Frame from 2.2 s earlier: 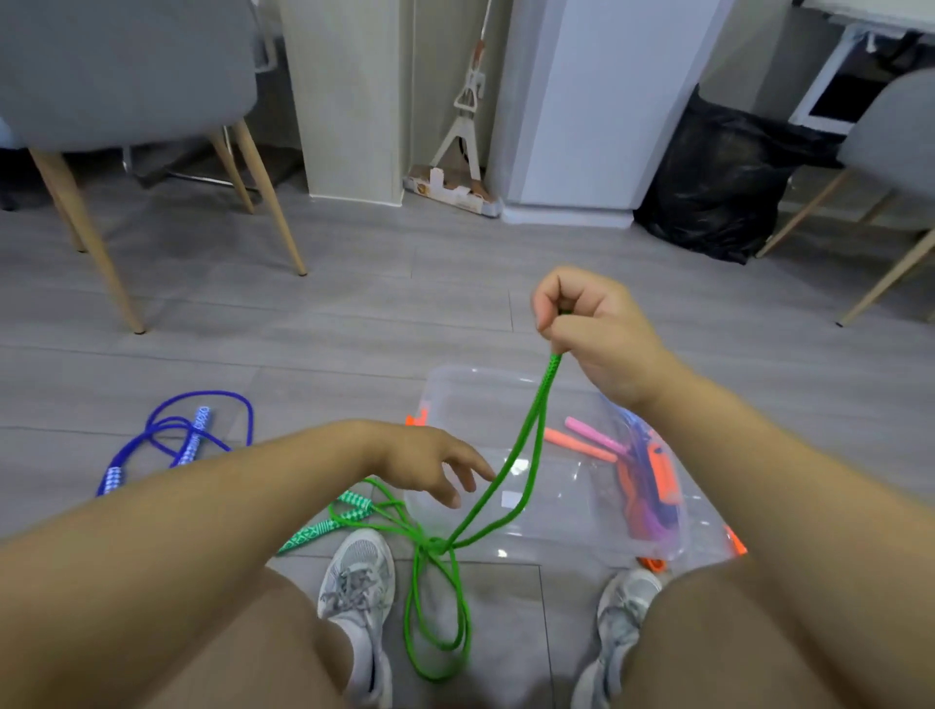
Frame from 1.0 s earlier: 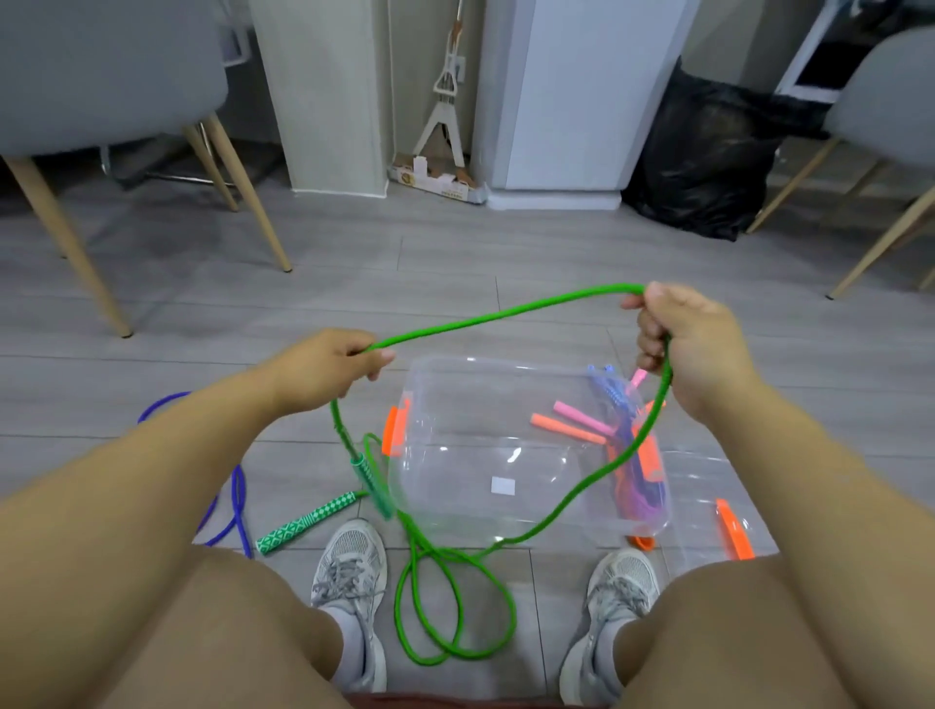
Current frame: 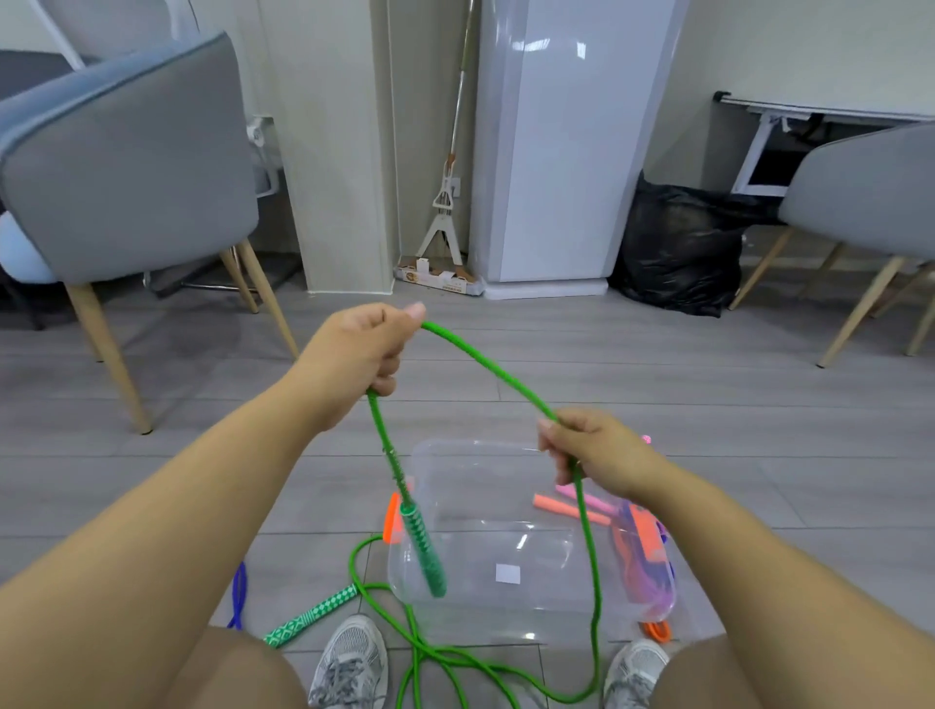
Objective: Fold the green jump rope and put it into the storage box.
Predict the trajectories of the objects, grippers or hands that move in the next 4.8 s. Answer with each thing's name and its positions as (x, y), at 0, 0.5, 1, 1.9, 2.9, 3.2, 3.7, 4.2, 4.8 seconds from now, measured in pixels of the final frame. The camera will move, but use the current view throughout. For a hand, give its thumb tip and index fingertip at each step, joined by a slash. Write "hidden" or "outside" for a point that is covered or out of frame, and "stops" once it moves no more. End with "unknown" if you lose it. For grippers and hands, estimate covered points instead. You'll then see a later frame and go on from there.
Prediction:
green jump rope: (589, 541) (588, 540) (542, 515) (532, 496) (484, 492) (476, 455) (453, 455) (447, 420) (476, 501)
left hand: (423, 308)/(403, 338) (495, 339)/(496, 344) (487, 301)/(490, 316) (416, 301)/(437, 324) (441, 323)/(460, 342) (419, 310)/(441, 328) (420, 322)/(455, 335) (379, 321)/(412, 340) (509, 458)/(485, 409)
right hand: (536, 423)/(542, 450) (538, 384)/(525, 370) (470, 429)/(472, 383) (513, 412)/(503, 432) (471, 449)/(468, 450) (473, 471)/(456, 460) (510, 453)/(511, 473) (578, 477)/(580, 503) (507, 411)/(504, 441)

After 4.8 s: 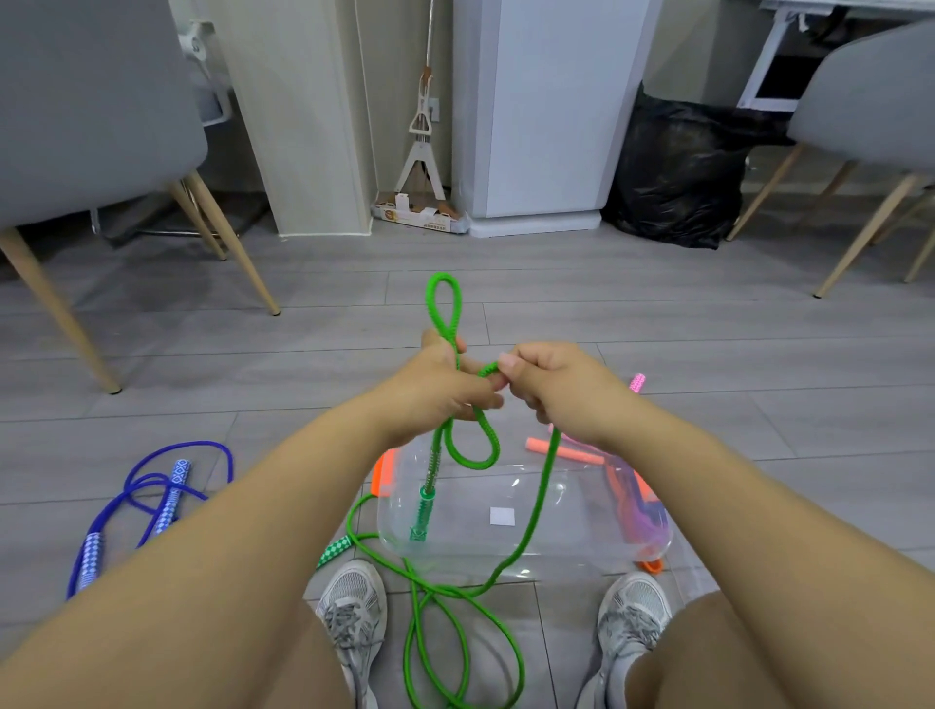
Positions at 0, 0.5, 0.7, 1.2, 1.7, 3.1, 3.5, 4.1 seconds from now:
green jump rope: (465, 456) (440, 425) (397, 393) (458, 392) (466, 376) (502, 384) (471, 397) (469, 393)
left hand: (500, 407)/(472, 354) (453, 347)/(438, 331) (400, 310)/(377, 298) (475, 297)/(469, 313) (466, 288)/(479, 310) (507, 317)/(527, 360) (485, 296)/(481, 328) (503, 311)/(472, 335)
right hand: (496, 354)/(494, 389) (529, 370)/(525, 383) (564, 404)/(565, 418) (500, 341)/(513, 347) (516, 374)/(513, 383) (528, 339)/(524, 355) (569, 371)/(576, 383) (562, 351)/(554, 346)

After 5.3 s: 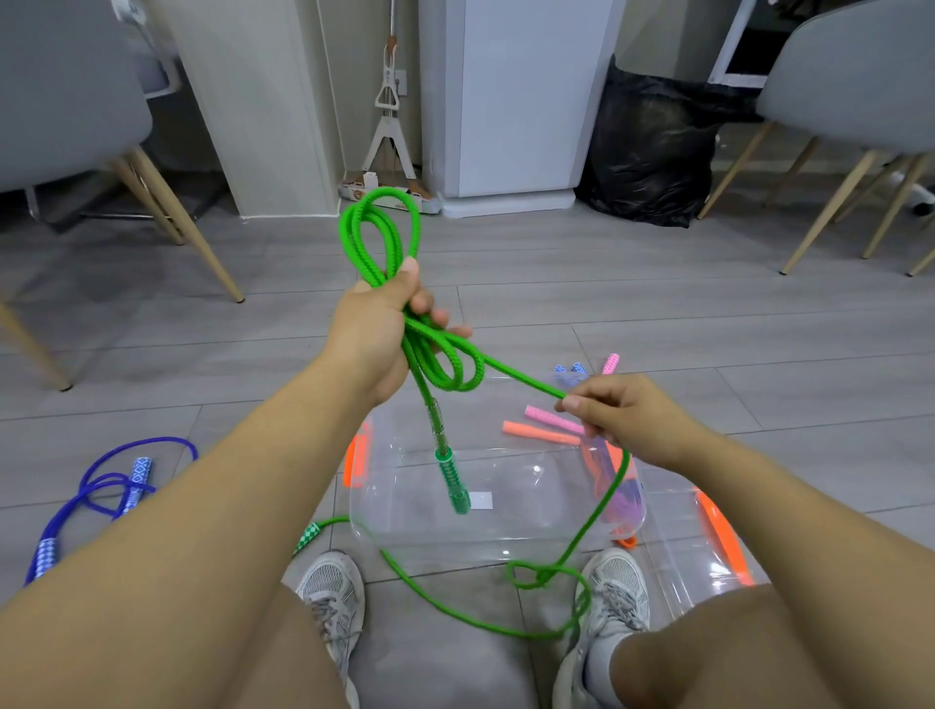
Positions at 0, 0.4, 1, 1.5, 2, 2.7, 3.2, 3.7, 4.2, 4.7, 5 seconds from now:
green jump rope: (418, 333) (402, 356) (470, 377) (403, 358) (429, 371) (458, 372) (391, 335) (373, 339) (394, 356) (416, 340) (414, 337)
left hand: (413, 260)/(416, 289) (399, 268)/(393, 295) (482, 321)/(491, 350) (410, 260)/(404, 292) (453, 281)/(436, 309) (479, 299)/(466, 318) (388, 258)/(396, 288) (369, 252)/(355, 281) (396, 268)/(381, 296) (408, 254)/(399, 282) (408, 250)/(397, 279)
right hand: (565, 402)/(561, 417) (584, 387)/(583, 402) (492, 336)/(492, 348) (564, 366)/(569, 378) (533, 330)/(536, 336) (489, 346)/(493, 353) (559, 424)/(578, 461) (576, 385)/(594, 426) (588, 454)/(563, 430) (427, 508)/(424, 436) (446, 439)/(467, 441)

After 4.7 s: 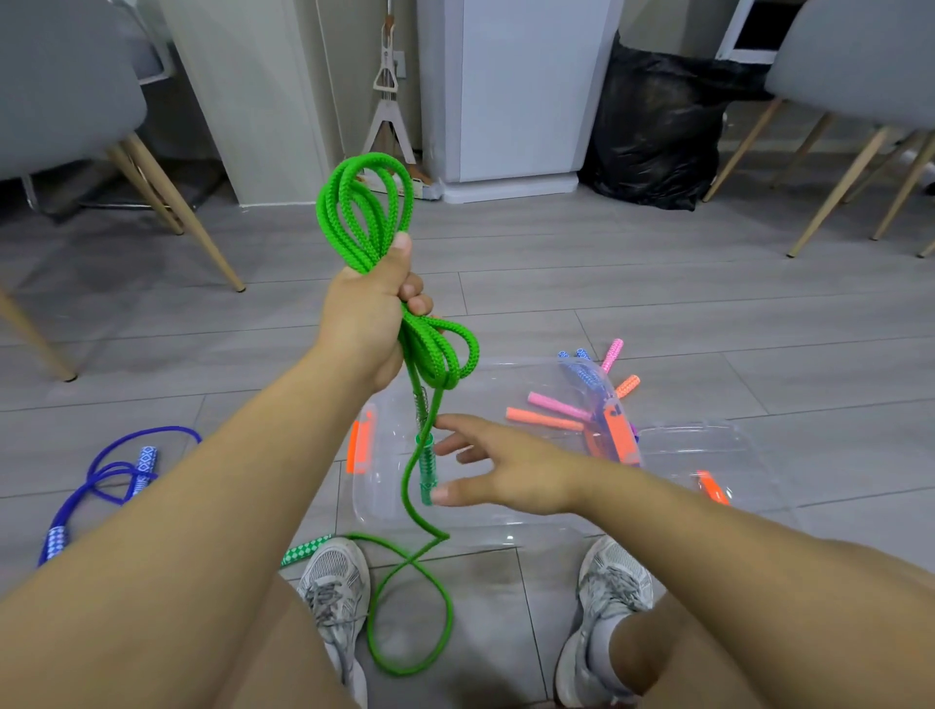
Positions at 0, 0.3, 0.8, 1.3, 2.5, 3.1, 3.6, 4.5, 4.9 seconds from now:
green jump rope: (415, 325) (413, 321) (318, 324) (431, 368) (351, 323) (417, 336) (432, 335) (347, 308) (389, 340)
left hand: (406, 236)/(397, 264) (405, 232)/(395, 261) (306, 231)/(287, 264) (458, 272)/(435, 326) (367, 265)/(345, 288) (435, 270)/(418, 297) (450, 271)/(442, 310) (354, 234)/(359, 253) (412, 271)/(395, 308)
right hand: (428, 493)/(425, 422) (447, 425)/(469, 427) (573, 430)/(582, 453) (480, 316)/(468, 340) (572, 342)/(569, 341) (489, 312)/(486, 300) (477, 316)/(460, 314) (563, 407)/(569, 425) (494, 399)/(498, 424)

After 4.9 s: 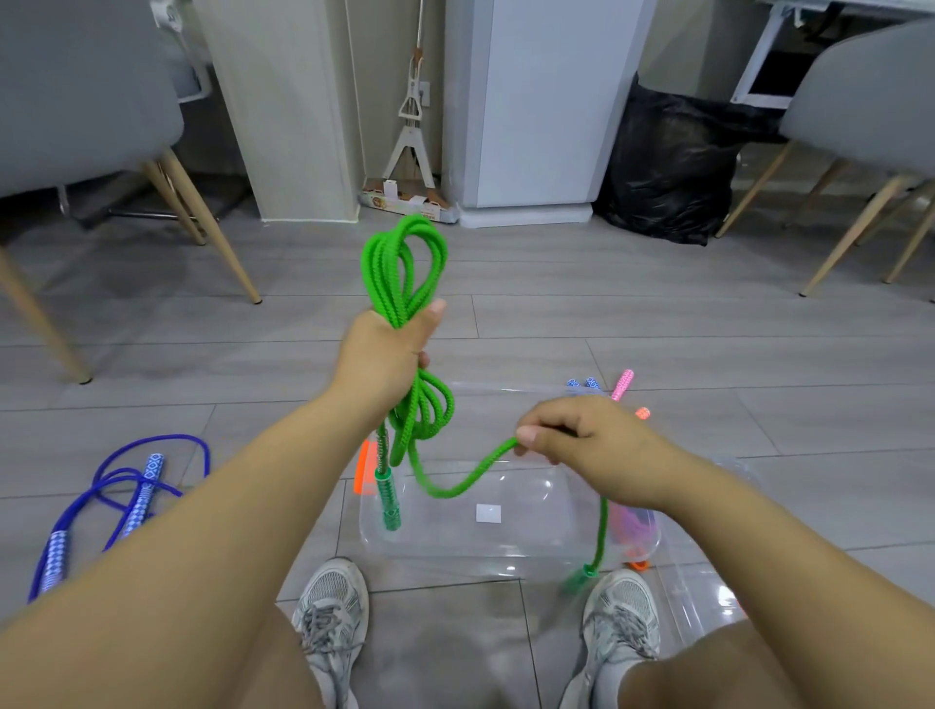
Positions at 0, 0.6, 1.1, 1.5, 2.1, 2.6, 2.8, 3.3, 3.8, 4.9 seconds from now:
green jump rope: (412, 365) (468, 383) (450, 367) (493, 435) (454, 355) (444, 365) (462, 381) (487, 419) (438, 355) (447, 347)
left hand: (437, 299)/(420, 334) (514, 349)/(500, 376) (502, 396)/(456, 384) (506, 471)/(483, 447) (491, 349)/(481, 339) (460, 358)/(433, 368) (467, 394)/(452, 393) (492, 438)/(491, 403) (454, 352)/(447, 352) (492, 354)/(452, 326)
right hand: (513, 430)/(517, 456) (500, 345)/(505, 367) (541, 390)/(533, 393) (506, 345)/(512, 336) (496, 388)/(488, 409) (505, 414)/(487, 418) (511, 366)/(487, 368) (505, 361)/(525, 366) (488, 404)/(490, 435) (491, 367)/(486, 400)

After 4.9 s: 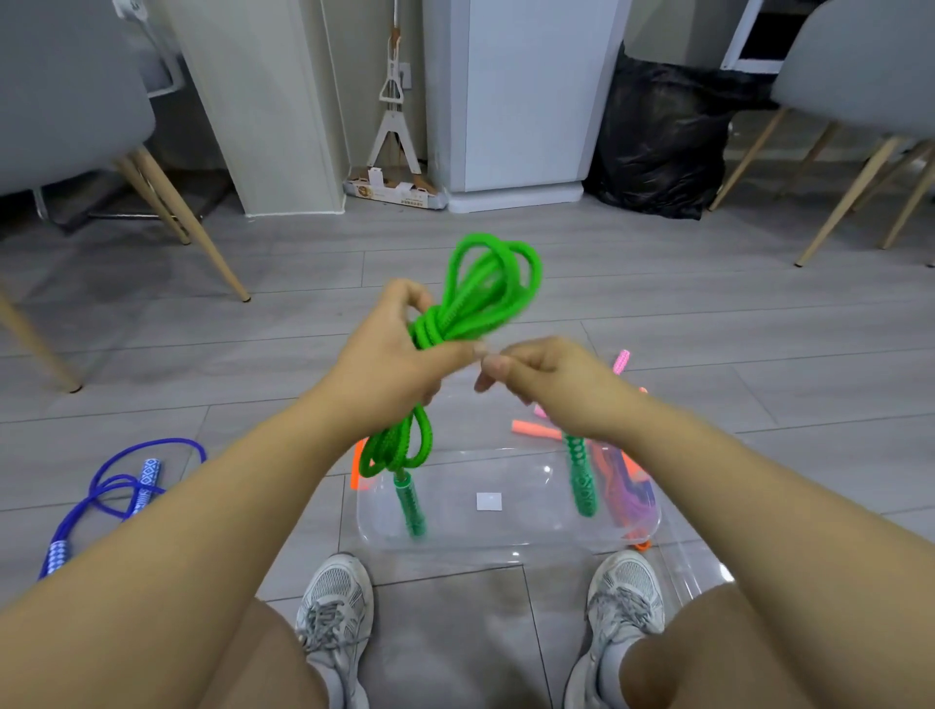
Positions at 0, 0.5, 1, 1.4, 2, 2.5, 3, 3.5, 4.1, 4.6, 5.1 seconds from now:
green jump rope: (431, 339) (434, 366) (467, 424) (434, 334) (438, 333) (463, 326) (465, 334) (476, 333) (480, 312) (499, 312) (503, 310)
left hand: (478, 344)/(435, 316) (461, 370)/(432, 351) (494, 462)/(469, 438) (483, 336)/(461, 337) (425, 295)/(437, 313) (469, 374)/(495, 310) (484, 364)/(486, 327) (487, 370)/(491, 342) (487, 329)/(477, 331) (512, 327)/(483, 348) (513, 332)/(475, 358)
right hand: (477, 357)/(474, 391) (467, 398)/(465, 401) (458, 380)/(470, 376) (461, 336)/(449, 332) (448, 300)/(454, 335) (471, 292)/(466, 283) (466, 299)/(467, 296) (483, 292)/(480, 303) (508, 323)/(511, 340) (553, 285)/(550, 292) (555, 297)/(551, 273)

